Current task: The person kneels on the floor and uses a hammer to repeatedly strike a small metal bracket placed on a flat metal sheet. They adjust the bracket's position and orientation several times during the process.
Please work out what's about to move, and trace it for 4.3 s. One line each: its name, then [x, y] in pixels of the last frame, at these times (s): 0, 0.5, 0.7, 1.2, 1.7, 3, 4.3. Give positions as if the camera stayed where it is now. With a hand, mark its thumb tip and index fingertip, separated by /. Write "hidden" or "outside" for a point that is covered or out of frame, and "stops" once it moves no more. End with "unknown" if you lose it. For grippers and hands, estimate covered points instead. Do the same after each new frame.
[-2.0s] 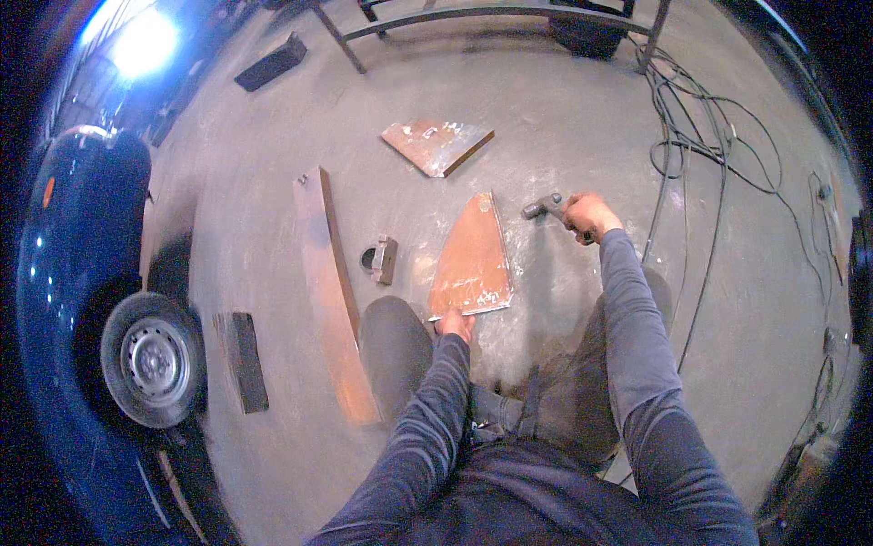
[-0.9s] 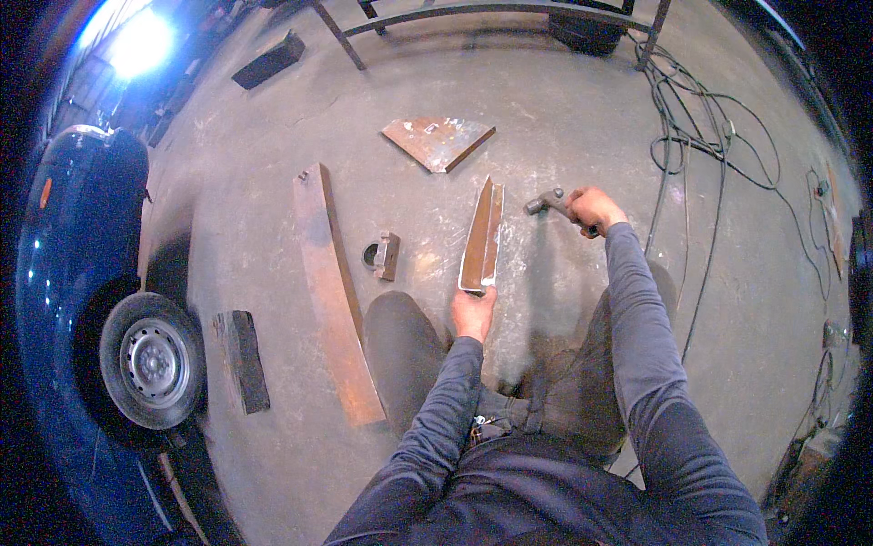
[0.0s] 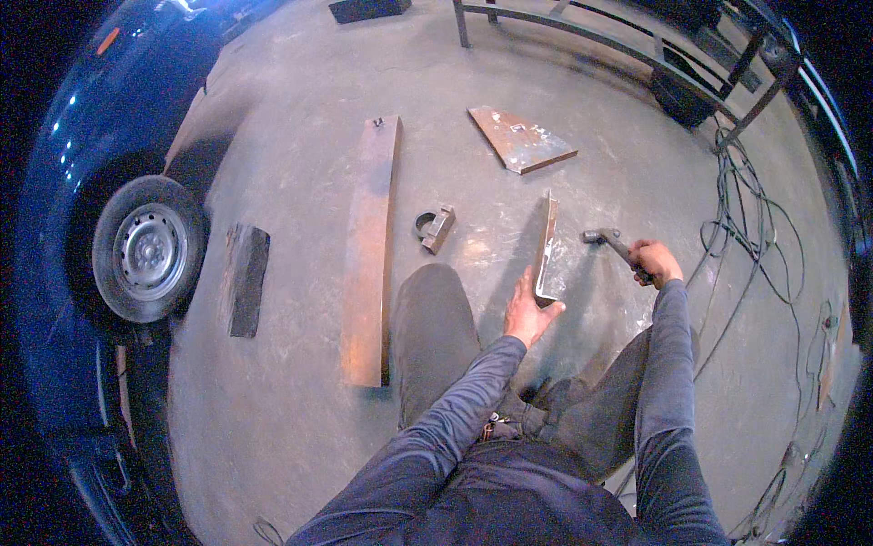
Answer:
ball-peen hammer: [623, 250] [623, 250] [624, 250] [632, 244] [638, 237] [646, 250] [646, 236]
rusty orange flanged plate: [547, 251] [524, 244] [508, 229] [487, 218] [453, 218] [506, 226] hidden
paint-flecked flanged plate: [520, 142] [520, 142] [520, 142] [520, 142] [520, 142] [520, 142] [564, 147]
left hand: [556, 305]/[527, 268] [523, 286]/[509, 263] [497, 249]/[483, 226] [455, 232]/[440, 208] [438, 257]/[432, 245] [474, 277]/[472, 274] [603, 167]/[603, 163]
right hand: [632, 258]/[629, 251] [626, 256]/[624, 254] [626, 254]/[626, 256] [635, 240]/[635, 239] [659, 242]/[652, 239] [662, 265]/[656, 258] [654, 234]/[655, 243]

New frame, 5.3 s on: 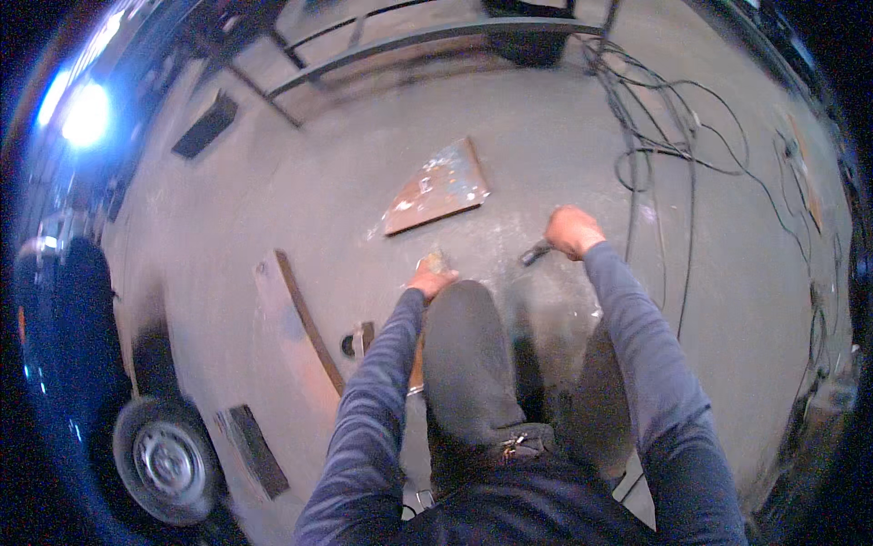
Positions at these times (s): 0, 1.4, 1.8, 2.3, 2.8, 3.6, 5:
ball-peen hammer: [552, 243] [556, 230] [548, 232] [554, 239] [567, 248] [534, 229] [547, 236]
rusty orange flanged plate: [424, 317] [277, 392] [319, 382] [322, 394] stops
paint-flecked flanged plate: [439, 191] [439, 191] [439, 191] [439, 191] [452, 191] [458, 268] [466, 259]
left hand: [450, 282]/[438, 279] [260, 377]/[264, 373] [321, 376]/[311, 378] [348, 304]/[339, 296] [439, 237]/[438, 225] [452, 361]/[450, 351] [431, 351]/[435, 350]
right hand: [556, 239]/[559, 237] [580, 221]/[572, 220] [555, 219]/[559, 219] [558, 229]/[565, 231] [565, 243]/[577, 243] [534, 215]/[538, 214] [549, 223]/[553, 224]

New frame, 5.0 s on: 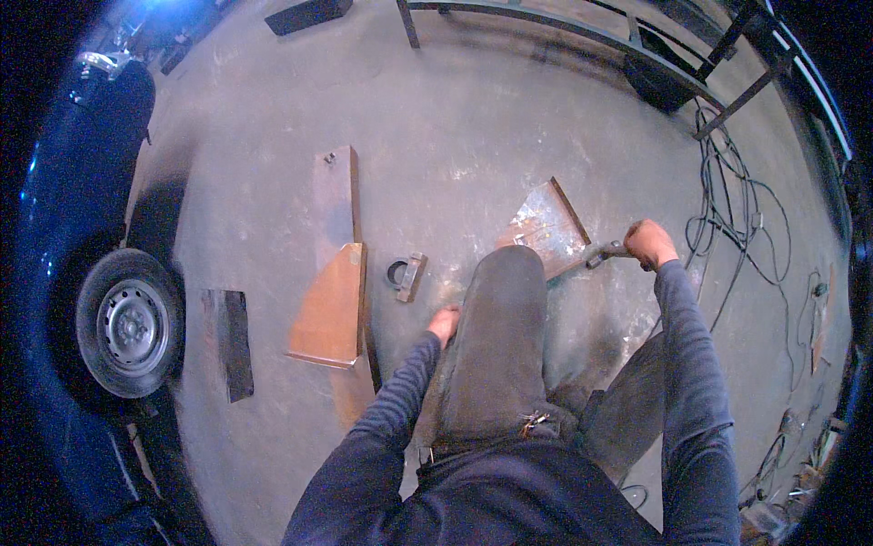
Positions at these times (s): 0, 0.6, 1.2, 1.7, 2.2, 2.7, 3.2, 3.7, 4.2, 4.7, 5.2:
ball-peen hammer: [625, 251] [625, 256] [627, 271] [637, 274] [605, 253] [617, 261] [617, 256] [615, 248] [624, 245] [626, 258] [631, 256]
metal bracket with ring handle: [406, 276] [406, 276] [405, 276] [409, 281] [386, 277] [434, 285] [439, 283] [442, 278] [450, 279] [443, 278] [427, 267]
left hand: [463, 311]/[465, 311] [360, 298]/[348, 295] [394, 277]/[383, 265] [400, 281]/[391, 278] [377, 273]/[367, 258] [440, 289]/[417, 269] [449, 283]/[425, 267] [446, 278]/[433, 271] [452, 277]/[440, 272] [449, 280]/[436, 270] [426, 261]/[418, 250]
right hand: [633, 242]/[634, 244] [634, 250]/[636, 251] [643, 285]/[639, 276] [643, 274]/[647, 275] [620, 248]/[617, 247] [626, 258]/[626, 255] [624, 254]/[628, 253] [625, 236]/[628, 237] [640, 239]/[638, 238] [651, 259]/[652, 258] [645, 255]/[642, 250]

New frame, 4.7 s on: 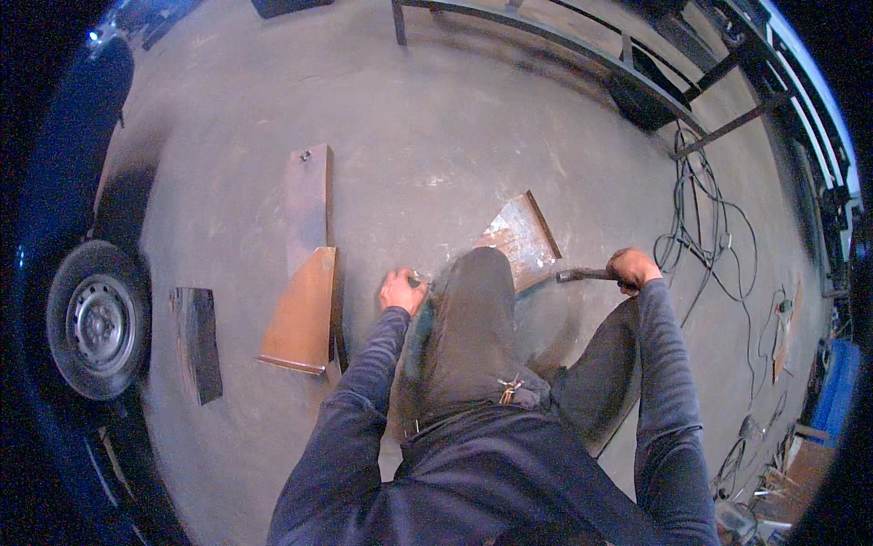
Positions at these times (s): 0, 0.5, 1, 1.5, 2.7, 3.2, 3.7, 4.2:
ball-peen hammer: [597, 274] [602, 273] [603, 273] [601, 277] [580, 299] [573, 285] [702, 258] [677, 269]
metal bracket with ring handle: [416, 284] [402, 272] [485, 217] [536, 241] [523, 249] [525, 251] [529, 259] [518, 257]
left hand: [423, 287]/[410, 276] [400, 267]/[392, 255] [477, 218]/[469, 203] [535, 243]/[525, 231] [521, 246]/[515, 232] [521, 245]/[513, 231] [520, 254]/[518, 244] [511, 253]/[507, 241]
right hand: [622, 277]/[622, 276] [616, 273]/[613, 267] [612, 267]/[613, 267] [609, 273]/[611, 277] [577, 305]/[578, 300] [566, 298]/[565, 296] [692, 260]/[690, 263] [665, 277]/[664, 278]

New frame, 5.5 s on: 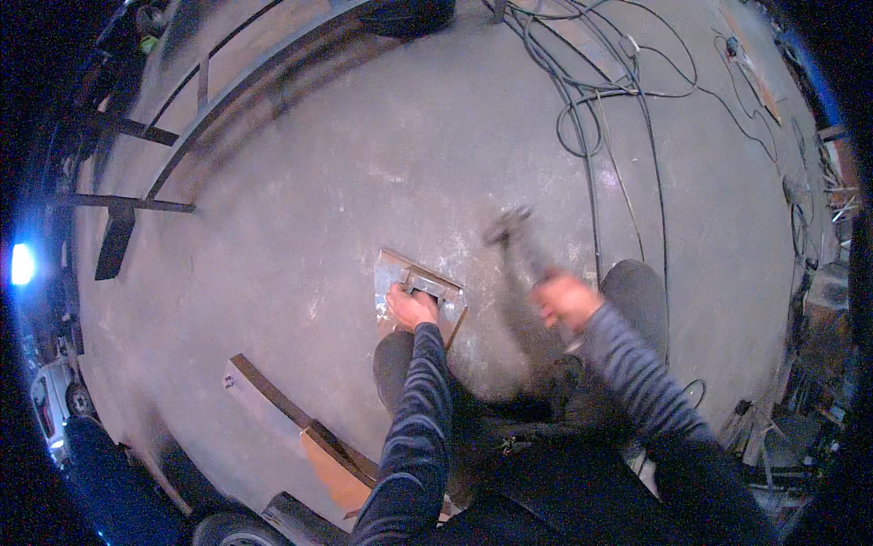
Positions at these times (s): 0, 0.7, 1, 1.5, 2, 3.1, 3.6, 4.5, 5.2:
ball-peen hammer: [535, 263] [606, 158] [556, 252] [536, 269] [536, 264] [531, 246] [540, 233] [541, 217] [633, 62]
metal bracket with ring handle: [427, 289] [429, 289] [427, 291] [437, 292] [432, 289] [415, 287] [406, 291] [425, 297] [413, 287]
left hand: [415, 293]/[405, 285] [414, 293]/[407, 285] [412, 294]/[402, 287] [420, 297]/[414, 289] [419, 298]/[413, 290] [403, 291]/[395, 281] [394, 295]/[387, 287] [412, 303]/[405, 294] [401, 293]/[396, 285]
right hand: [535, 295]/[534, 288] [581, 194]/[588, 189] [553, 269]/[546, 275] [541, 300]/[541, 296] [544, 298]/[544, 293] [533, 276]/[535, 276] [541, 264]/[544, 268] [532, 259]/[533, 257] [605, 112]/[605, 116]

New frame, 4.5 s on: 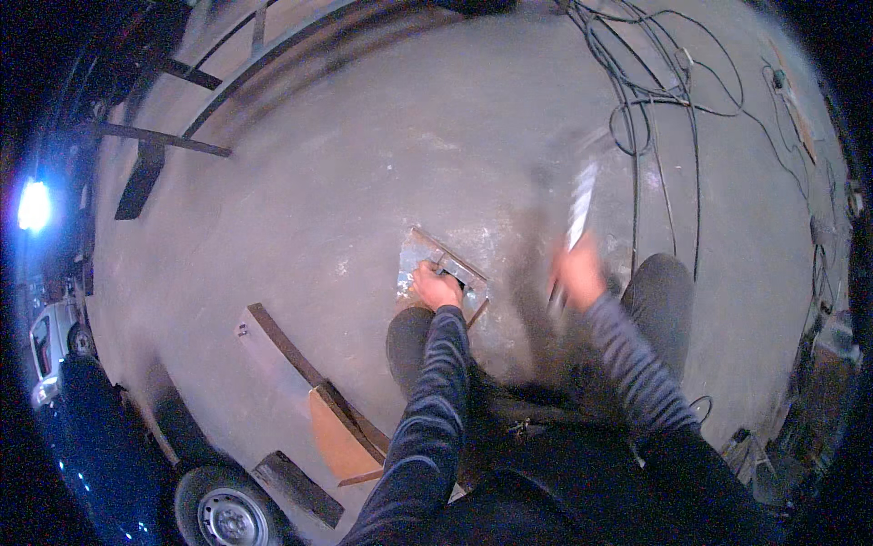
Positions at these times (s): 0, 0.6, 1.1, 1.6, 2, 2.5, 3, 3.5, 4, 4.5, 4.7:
ball-peen hammer: [578, 212] [684, 82] [569, 153] [532, 262] [577, 211] [514, 237] [522, 232] [536, 209] [542, 184] [516, 153] [457, 216]
metal bracket with ring handle: [453, 273] [443, 261] [427, 264] [412, 273] [420, 274] [410, 283] [408, 281] [408, 281] stops
left hand: [439, 276]/[434, 267] [430, 266]/[427, 257] [423, 274]/[413, 261] [406, 278]/[392, 269] [415, 275]/[405, 269] [408, 285]/[402, 279] [402, 284]/[395, 278] [401, 282]/[392, 277] [393, 285]/[386, 277] stops
right hand: [564, 250]/[565, 249] [652, 124]/[652, 128] [579, 213]/[586, 204] [531, 289]/[537, 286] [585, 216]/[582, 225] [524, 258]/[522, 260] [534, 247]/[536, 247] [543, 226]/[546, 233] [552, 214]/[556, 219] [521, 192]/[522, 190] [468, 248]/[472, 242]

